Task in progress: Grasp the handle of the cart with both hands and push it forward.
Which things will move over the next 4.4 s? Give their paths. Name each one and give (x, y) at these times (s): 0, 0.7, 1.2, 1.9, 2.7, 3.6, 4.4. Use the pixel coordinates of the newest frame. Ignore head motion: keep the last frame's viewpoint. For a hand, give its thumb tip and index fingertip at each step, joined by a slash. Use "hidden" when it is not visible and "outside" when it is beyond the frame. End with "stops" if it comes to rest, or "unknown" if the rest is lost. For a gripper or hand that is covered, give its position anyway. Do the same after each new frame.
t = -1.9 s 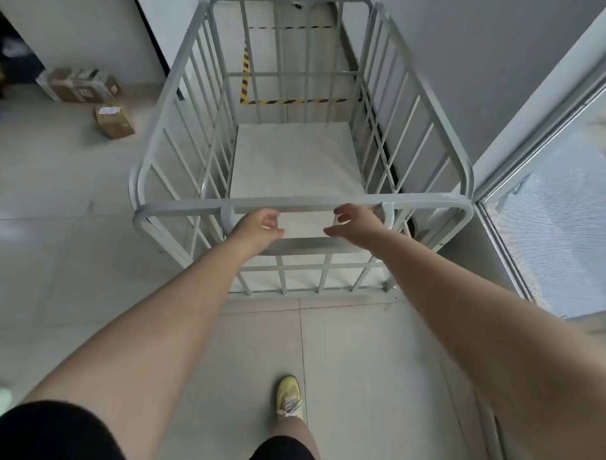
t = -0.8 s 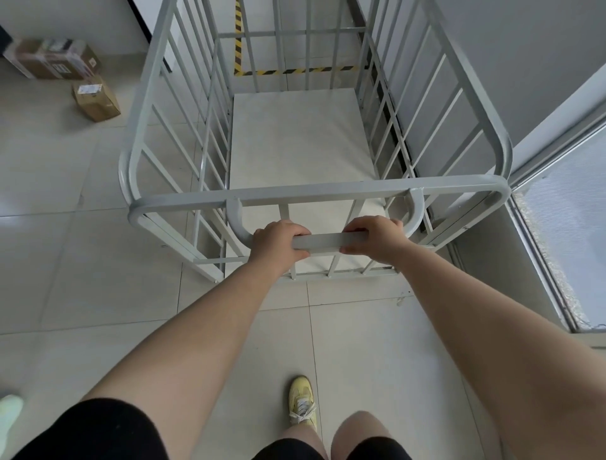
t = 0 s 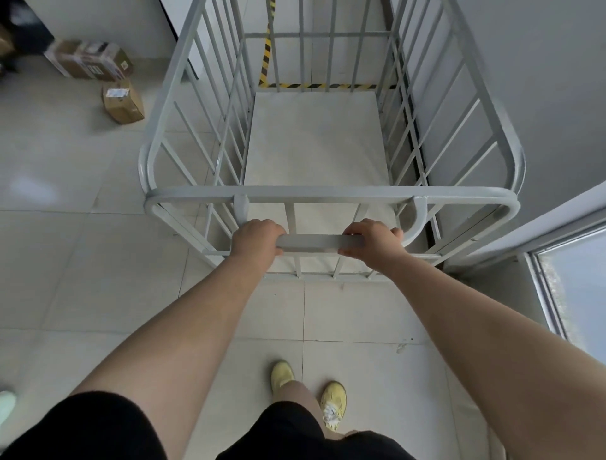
grey metal cage cart: (317, 147) (294, 61) (291, 15) outside outside outside outside
left hand: (278, 247)/(282, 241) (268, 151)/(268, 153) (263, 99)/(260, 99) (273, 40)/(269, 43) outside/(270, 2) outside outside
right hand: (340, 245)/(345, 235) (318, 149)/(326, 144) (305, 96)/(313, 95) (310, 40)/(318, 42) outside outside outside

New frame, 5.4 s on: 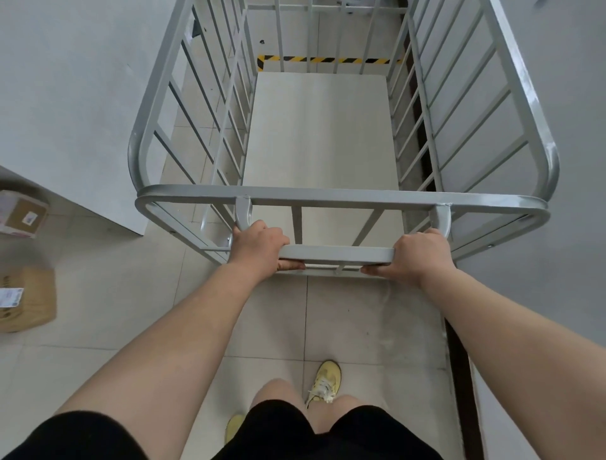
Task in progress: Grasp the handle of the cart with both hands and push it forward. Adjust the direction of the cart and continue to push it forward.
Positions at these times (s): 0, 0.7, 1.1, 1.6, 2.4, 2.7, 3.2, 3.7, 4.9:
grey metal cage cart: (323, 138) (313, 86) (315, 58) (318, 44) (290, 43) (277, 41) (256, 50) (236, 56) (223, 43)
left hand: (304, 264)/(280, 251) (312, 198)/(289, 191) (314, 165)/(294, 159) (322, 144)/(299, 143) (257, 139)/(253, 116) (214, 112)/(203, 83) (231, 122)/(231, 92) (229, 142)/(233, 109) (171, 57)/(198, 42)
right hand: (359, 267)/(404, 266) (360, 201)/(400, 199) (358, 169)/(398, 167) (365, 149)/(401, 149) (308, 124)/(327, 109) (264, 125)/(290, 138) (299, 135)/(317, 151) (259, 130)/(272, 94) (203, 83)/(217, 84)

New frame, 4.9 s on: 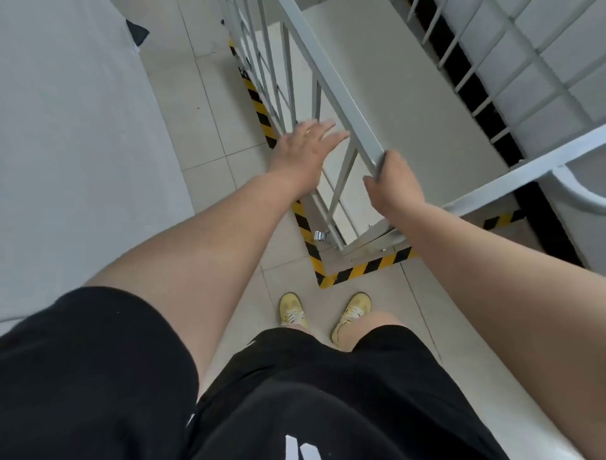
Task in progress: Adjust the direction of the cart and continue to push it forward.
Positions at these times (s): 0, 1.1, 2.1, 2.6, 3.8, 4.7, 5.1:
grey metal cage cart: (383, 109) (415, 106) (410, 98) (408, 92) (434, 88) (439, 95) (451, 94)
left hand: (312, 155)/(343, 120) (352, 147)/(382, 122) (364, 140)/(365, 126) (362, 134)/(369, 133) (386, 138)/(404, 124) (385, 142)/(403, 127) (381, 146)/(393, 137)
right hand: (369, 174)/(379, 166) (364, 169)/(376, 164) (367, 171)/(384, 163) (367, 173)/(383, 164) (387, 174)/(398, 160) (392, 184)/(405, 169) (430, 222)/(451, 197)

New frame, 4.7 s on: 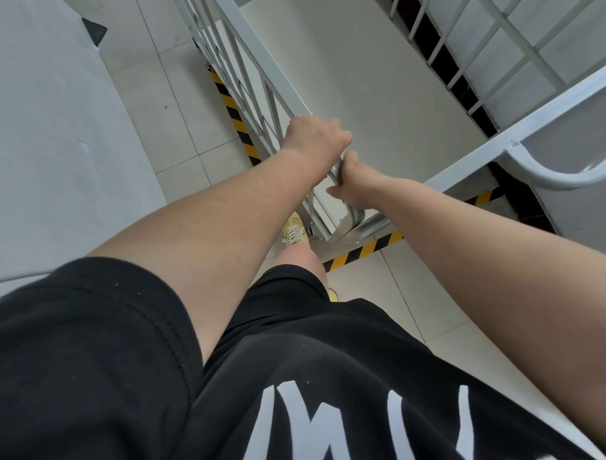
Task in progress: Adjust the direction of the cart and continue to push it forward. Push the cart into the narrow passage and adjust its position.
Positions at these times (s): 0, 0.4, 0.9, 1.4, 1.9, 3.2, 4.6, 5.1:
grey metal cage cart: (365, 93) (375, 93) (367, 99) (372, 97) (374, 85) (337, 97) (500, 41) (569, 10)
left hand: (314, 146)/(333, 129) (310, 151)/(325, 139) (343, 201)/(340, 180) (344, 199)/(342, 180) (348, 194)/(346, 173) (309, 203)/(317, 181) (595, 105)/(591, 73) outside
right hand: (330, 187)/(346, 170) (365, 225)/(391, 196) (354, 224)/(397, 211) (356, 223)/(398, 211) (359, 215)/(400, 202) (319, 231)/(357, 222) outside outside

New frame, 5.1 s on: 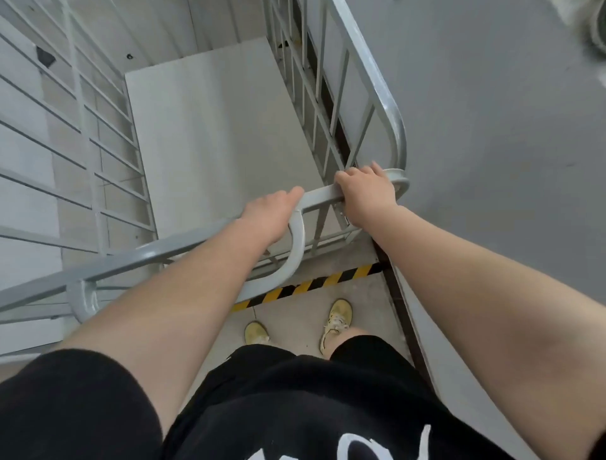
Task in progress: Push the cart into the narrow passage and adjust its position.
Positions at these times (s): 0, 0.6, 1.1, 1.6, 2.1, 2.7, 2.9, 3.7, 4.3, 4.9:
grey metal cage cart: (220, 152) (250, 162) (293, 165) (304, 150) (301, 142) (293, 127) (287, 125) (289, 119) (281, 108) (286, 101)
left hand: (277, 210)/(295, 200) (268, 234)/(284, 223) (289, 247)/(298, 236) (353, 230)/(349, 224) (347, 224)/(342, 220) (332, 208)/(328, 206) (331, 208)/(328, 207) (338, 212)/(332, 211) (338, 217)/(328, 217) (340, 196)/(331, 197)
right hand: (348, 198)/(340, 183) (333, 222)/(327, 202) (338, 234)/(332, 212) (367, 220)/(367, 227) (364, 216)/(366, 224) (347, 199)/(344, 207) (349, 201)/(354, 206) (347, 203)/(355, 204) (347, 205)/(356, 208) (349, 188)/(349, 191)

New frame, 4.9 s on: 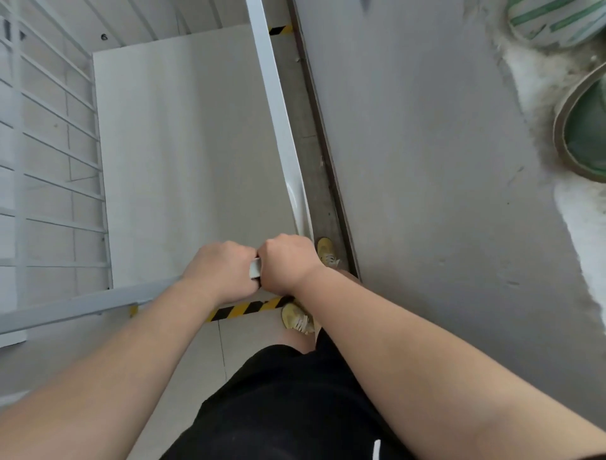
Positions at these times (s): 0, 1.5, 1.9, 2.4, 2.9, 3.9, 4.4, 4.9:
grey metal cage cart: (189, 156) (181, 159) (178, 159) (176, 163) (175, 155) (172, 146) (178, 157) (184, 155)
left hand: (259, 267)/(251, 265) (248, 284)/(238, 279) stops
right hand: (266, 262)/(264, 267) (256, 280)/(254, 286) (254, 276)/(255, 281) (256, 275)/(259, 282) (255, 275)/(260, 281) (256, 278)/(257, 284) (256, 275)/(253, 277) (254, 278)/(253, 278)

